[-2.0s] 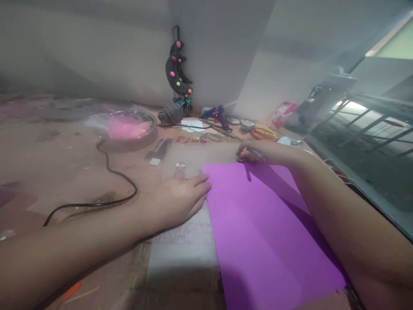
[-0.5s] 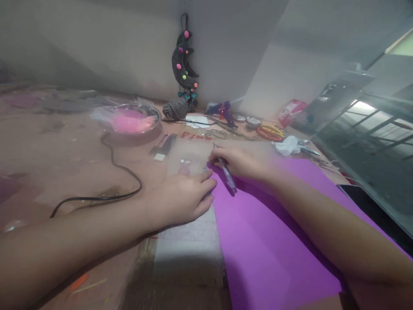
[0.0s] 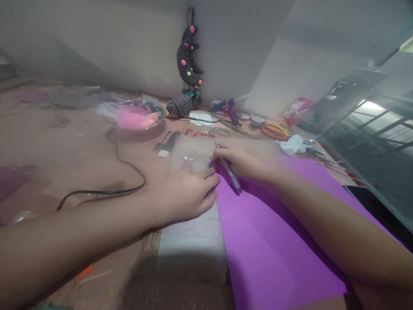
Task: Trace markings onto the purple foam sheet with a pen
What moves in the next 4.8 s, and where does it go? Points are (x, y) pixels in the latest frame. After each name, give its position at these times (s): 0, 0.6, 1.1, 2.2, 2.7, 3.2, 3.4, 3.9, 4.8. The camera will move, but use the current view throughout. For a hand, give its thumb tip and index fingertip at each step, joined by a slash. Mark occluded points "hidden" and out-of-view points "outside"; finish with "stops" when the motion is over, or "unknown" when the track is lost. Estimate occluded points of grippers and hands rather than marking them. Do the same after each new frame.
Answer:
gray-purple pen: (230, 174) (233, 171) (234, 171) (275, 123) (242, 153) (238, 168) (231, 168) (236, 153) (246, 144)
small dark oval template: (212, 164) hidden hidden (231, 146) (232, 152) (227, 160) (224, 159) (229, 153) (240, 150)
left hand: (212, 192)/(214, 185) (213, 192)/(213, 184) (212, 191)/(212, 185) (211, 189)/(212, 184) (211, 189)/(211, 184) (210, 190)/(212, 185) (210, 190)/(212, 184) (209, 189)/(213, 185) (207, 160)/(208, 144)
right hand: (220, 162)/(215, 166) (222, 161)/(217, 163) (224, 159)/(219, 161) (253, 112)/(240, 121) (233, 154)/(237, 149) (232, 166)/(229, 165) (229, 162)/(225, 160) (229, 148)/(232, 145) (239, 138)/(243, 138)

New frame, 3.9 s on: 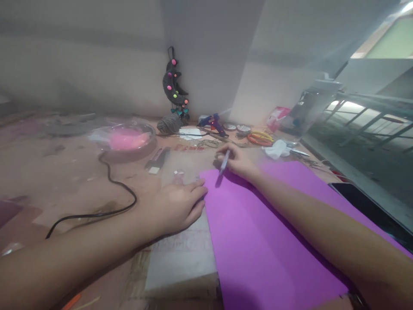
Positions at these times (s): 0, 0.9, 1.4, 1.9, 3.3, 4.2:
gray-purple pen: (224, 163) (232, 153) (232, 156) (230, 157) stops
small dark oval template: (216, 164) (227, 160) (226, 160) (224, 160) stops
metal bowl with pink material: (129, 140) (129, 140) (129, 140) (126, 134) (116, 132) (125, 134)
left hand: (200, 201)/(204, 196) (196, 172)/(197, 157) (162, 161)/(171, 151) (162, 151)/(161, 151) (157, 147)/(160, 145) (136, 74)/(143, 74)
right hand: (217, 159)/(220, 155) (225, 149)/(229, 147) (224, 152)/(228, 150) (221, 154)/(225, 151) stops

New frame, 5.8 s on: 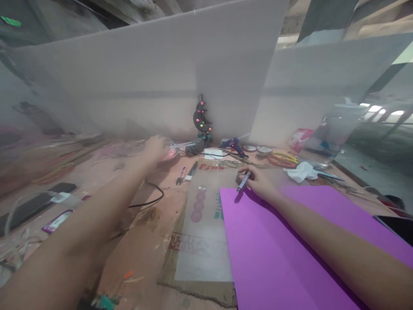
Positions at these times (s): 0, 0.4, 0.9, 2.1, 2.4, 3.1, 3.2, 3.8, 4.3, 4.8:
gray-purple pen: (243, 181) (242, 187) (252, 195) (252, 183) (261, 170) (244, 176) stops
small dark oval template: hidden hidden (240, 191) (243, 179) stops
left hand: (173, 147)/(173, 144) (216, 185)/(220, 186) (219, 200)/(218, 202) (224, 205)/(232, 193) (217, 192)/(219, 191) (218, 207)/(218, 203) stops
right hand: (238, 176)/(238, 174) (243, 178)/(241, 176) (242, 190)/(243, 188) (245, 176)/(248, 175) (250, 163)/(251, 167) (225, 184)/(230, 185) stops

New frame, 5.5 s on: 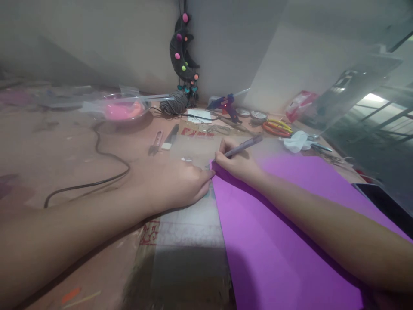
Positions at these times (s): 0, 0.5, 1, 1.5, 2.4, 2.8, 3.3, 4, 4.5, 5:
gray-purple pen: (240, 148) (243, 146) (239, 149) (243, 146) (246, 145) (248, 143) (263, 145) (268, 146) (250, 160) (233, 175)
small dark oval template: (233, 152) (233, 152) (233, 152) (233, 152) (233, 152) (233, 152) (233, 152) (233, 152) (236, 152) (216, 161)
left hand: (205, 181)/(206, 178) (205, 182)/(207, 177) (204, 181)/(204, 179) (203, 182)/(211, 176) (203, 181)/(210, 175) (203, 180)/(209, 175) (204, 181)/(209, 175) (205, 180)/(209, 175) (217, 192)/(220, 183) (217, 194)/(218, 185)
right hand: (217, 155)/(224, 156) (220, 152)/(228, 155) (215, 156)/(223, 158) (223, 152)/(230, 155) (226, 151)/(232, 154) (229, 152)/(236, 153) (235, 148)/(237, 148) (241, 140)/(237, 142) (237, 149)/(236, 148) (222, 159)/(216, 161)

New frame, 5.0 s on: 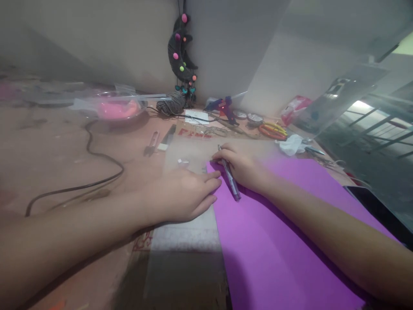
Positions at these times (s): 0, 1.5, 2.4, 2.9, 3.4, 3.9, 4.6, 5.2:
gray-purple pen: (230, 177) (239, 157) (246, 157) (245, 152) (244, 153) (244, 153) (244, 152) (247, 151)
small dark oval template: (213, 163) (230, 149) (217, 158) (224, 147) stops
right hand: (219, 161)/(213, 162) (231, 147)/(231, 143) (223, 157)/(221, 154) (220, 159)/(223, 161) (219, 160)/(223, 162) (221, 159)/(224, 162) (220, 158)/(224, 162) (226, 157)/(229, 160)

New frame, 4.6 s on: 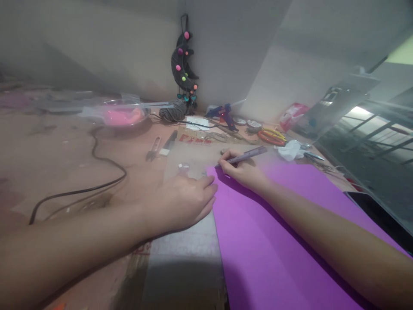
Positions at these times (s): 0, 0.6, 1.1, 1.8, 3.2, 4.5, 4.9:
gray-purple pen: (243, 157) (246, 156) (250, 154) (252, 153) (257, 155) (262, 211) (261, 210)
left hand: (212, 198)/(210, 191) (211, 197)/(210, 191) (211, 197)/(211, 191) (208, 192)/(209, 189) (205, 187)/(209, 183) stops
right hand: (220, 163)/(224, 166) (225, 162)/(229, 165) (230, 163)/(233, 165) (234, 165)/(240, 168) (242, 176)/(251, 176) (224, 220)/(233, 221) (225, 220)/(233, 221)

